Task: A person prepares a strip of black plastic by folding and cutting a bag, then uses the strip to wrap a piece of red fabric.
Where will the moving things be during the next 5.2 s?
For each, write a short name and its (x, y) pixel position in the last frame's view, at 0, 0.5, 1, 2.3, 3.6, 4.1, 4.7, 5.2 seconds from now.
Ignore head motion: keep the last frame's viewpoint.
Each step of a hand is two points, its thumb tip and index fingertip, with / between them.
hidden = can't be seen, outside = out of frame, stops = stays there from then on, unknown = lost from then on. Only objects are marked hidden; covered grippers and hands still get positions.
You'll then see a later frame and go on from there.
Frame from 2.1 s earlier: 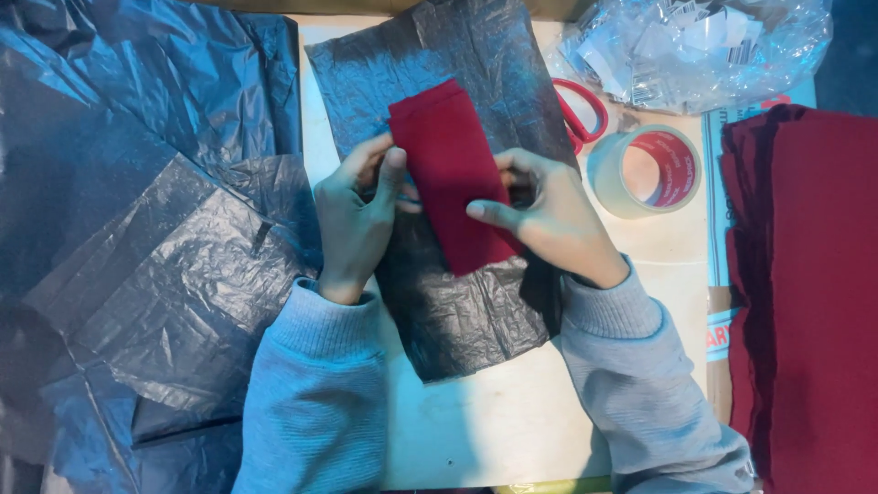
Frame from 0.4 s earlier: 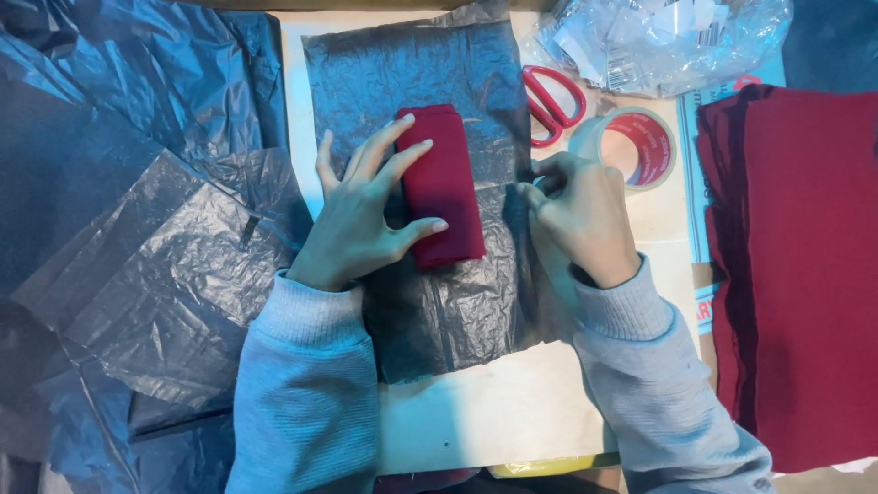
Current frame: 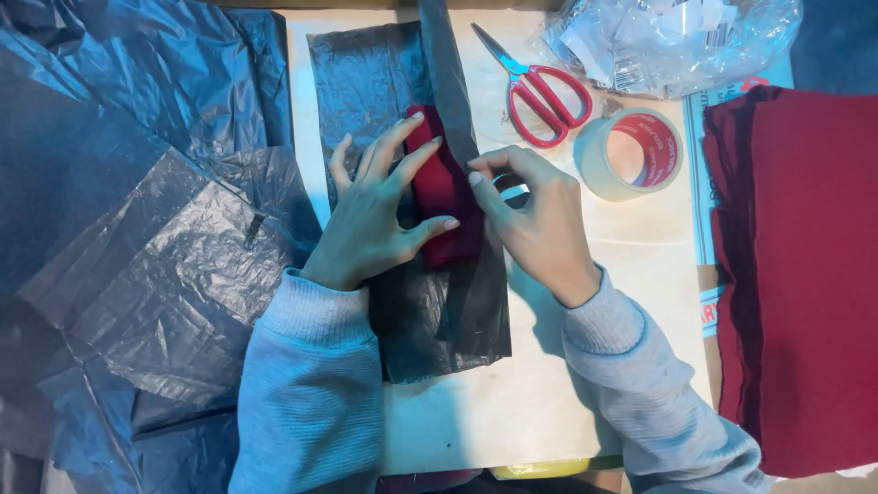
folded red fabric: (444, 185) (424, 184) (427, 185) (427, 180) (422, 177) (423, 177) (426, 214) (428, 245)
black plastic wrapping sheet: (418, 199) (416, 194) (416, 194) (415, 193) (412, 194) (410, 190) (439, 191) (436, 189)
left hand: (456, 222)/(440, 143) (436, 193)/(417, 127) (438, 189)/(415, 129) (451, 258)/(436, 139) (370, 176)/(323, 130) (360, 134)/(308, 98) (450, 196)/(421, 111) (421, 204)/(401, 150)
right hand: (479, 178)/(473, 167) (461, 211)/(448, 186) (462, 213)/(445, 200) (450, 210)/(439, 168) (450, 201)/(432, 175) (453, 201)/(433, 175) (468, 172)/(453, 167) (446, 207)/(432, 175)

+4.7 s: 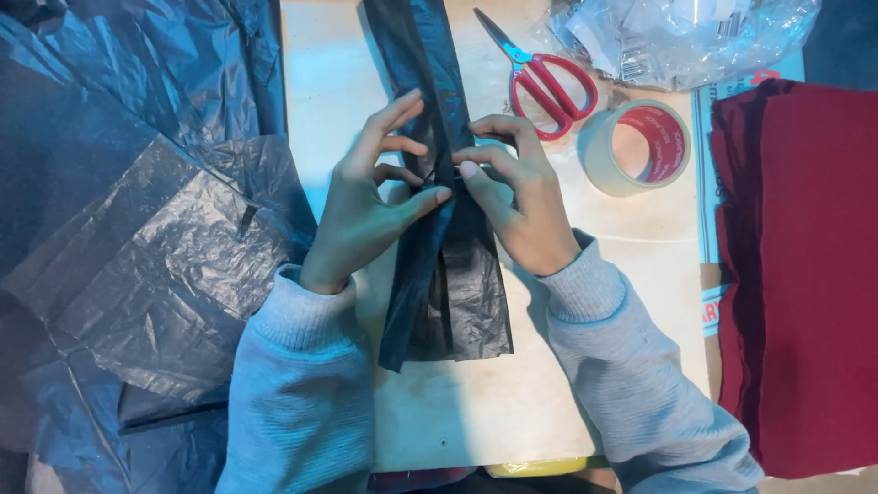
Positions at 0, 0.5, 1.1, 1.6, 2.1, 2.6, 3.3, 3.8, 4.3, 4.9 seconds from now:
folded red fabric: (425, 208) (427, 240) hidden hidden hidden hidden hidden hidden hidden hidden
left hand: (450, 190)/(421, 100) (419, 197)/(400, 141) (434, 234)/(432, 134) (437, 204)/(429, 135) (457, 246)/(434, 126) (444, 201)/(401, 96) (432, 161)/(428, 133) (426, 152)/(431, 122) (439, 163)/(434, 120) (440, 165)/(424, 111)
right hand: (469, 165)/(454, 160) (445, 201)/(432, 168) (460, 176)/(446, 176) (460, 184)/(463, 129) (463, 166)/(482, 131) (467, 156)/(473, 142) (478, 142)/(476, 126) (478, 145)/(478, 118) (478, 146)/(480, 114) (469, 151)/(488, 118)

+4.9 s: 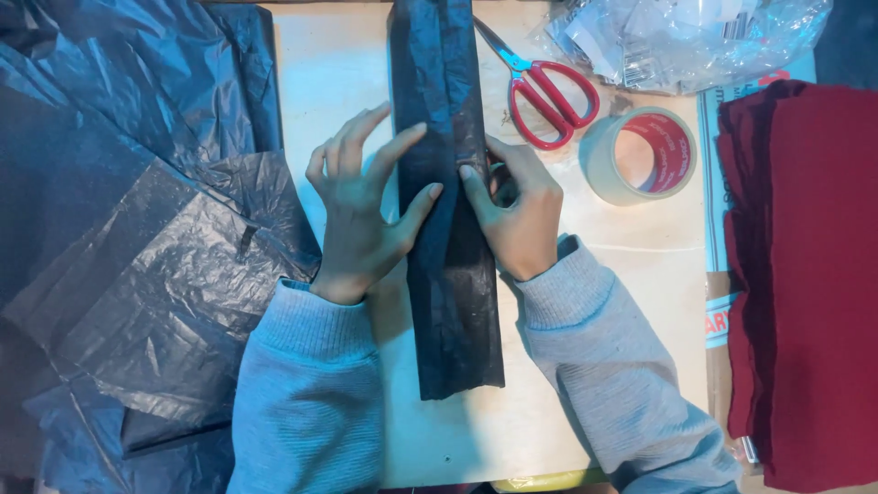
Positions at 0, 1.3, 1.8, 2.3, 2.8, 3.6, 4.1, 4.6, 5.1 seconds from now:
black plastic wrapping sheet: (446, 195) (445, 202) (440, 198) (441, 200) (440, 200) (409, 206) (415, 208) (426, 207) (430, 208)
left hand: (435, 180)/(417, 128) (431, 191)/(429, 148) (443, 212)/(426, 149) (442, 204)/(423, 135) (426, 178)/(402, 135) (361, 161)/(306, 110) (409, 185)/(403, 168) (427, 198)/(410, 167) (426, 197)/(401, 154)
right hand: (465, 166)/(483, 131) (457, 181)/(450, 172) (455, 186)/(445, 178) (445, 184)/(445, 162) (460, 172)/(461, 148) (440, 185)/(432, 156) (466, 172)/(458, 147) stops

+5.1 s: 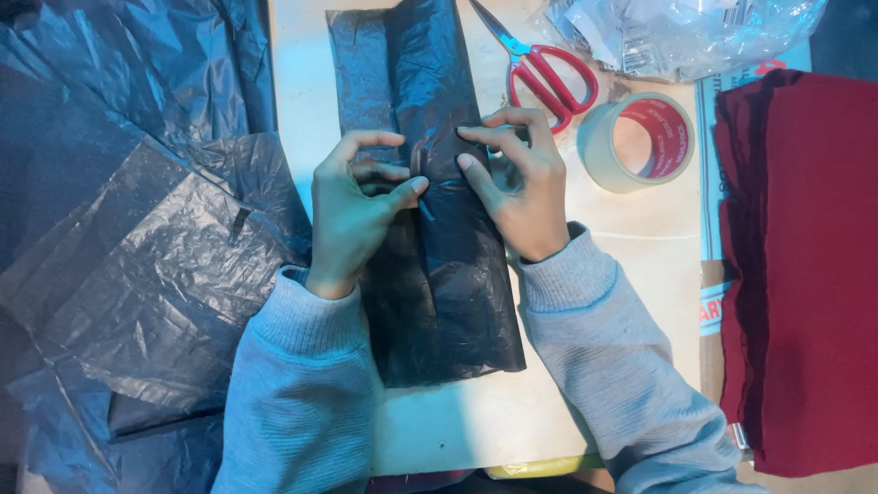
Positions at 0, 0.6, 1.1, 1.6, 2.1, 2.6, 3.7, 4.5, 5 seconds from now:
left hand: (425, 181)/(399, 137) (419, 175)/(397, 139) (414, 171)/(386, 124) (408, 161)/(419, 146) (423, 161)/(418, 162) (364, 164)/(335, 140) (386, 176)/(359, 190) (379, 164)/(368, 119) (398, 152)/(376, 106)
right hand: (464, 152)/(463, 130) (463, 157)/(457, 138) (467, 155)/(462, 138) (460, 160)/(458, 139) (444, 173)/(436, 154) (445, 176)/(436, 160) (422, 173)/(423, 167) (404, 146)/(415, 132) (428, 138)/(426, 128)

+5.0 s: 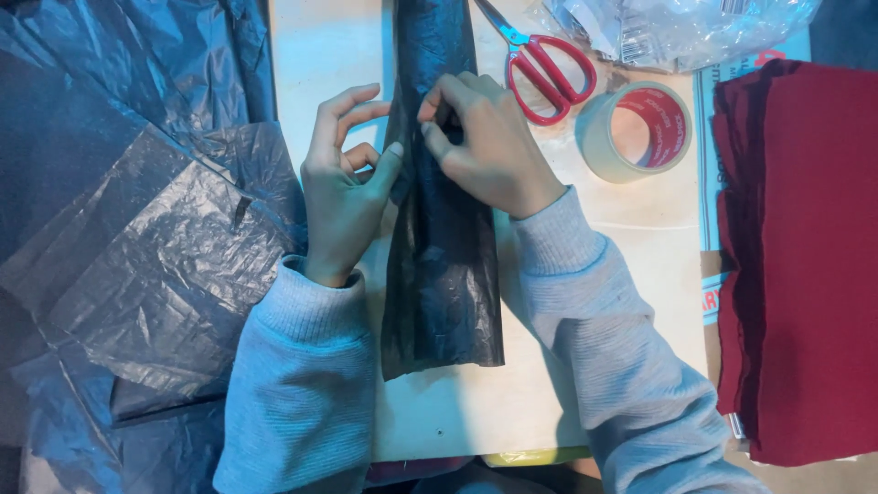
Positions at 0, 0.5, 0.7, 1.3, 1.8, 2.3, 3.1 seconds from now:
black plastic wrapping sheet: (439, 181) (451, 181) (451, 183) (457, 185) (452, 181) (454, 176) (453, 183)
left hand: (397, 143)/(376, 96) (418, 155)/(406, 89) (446, 173)/(420, 117) (496, 251)/(447, 121) (472, 217)/(442, 126) (435, 165)/(398, 102) (445, 189)/(443, 156)
right hand: (427, 129)/(426, 119) (441, 114)/(450, 65) (453, 118)/(462, 66) (445, 153)/(489, 90) (456, 145)/(490, 97) (473, 142)/(510, 90) (463, 85)/(459, 75)

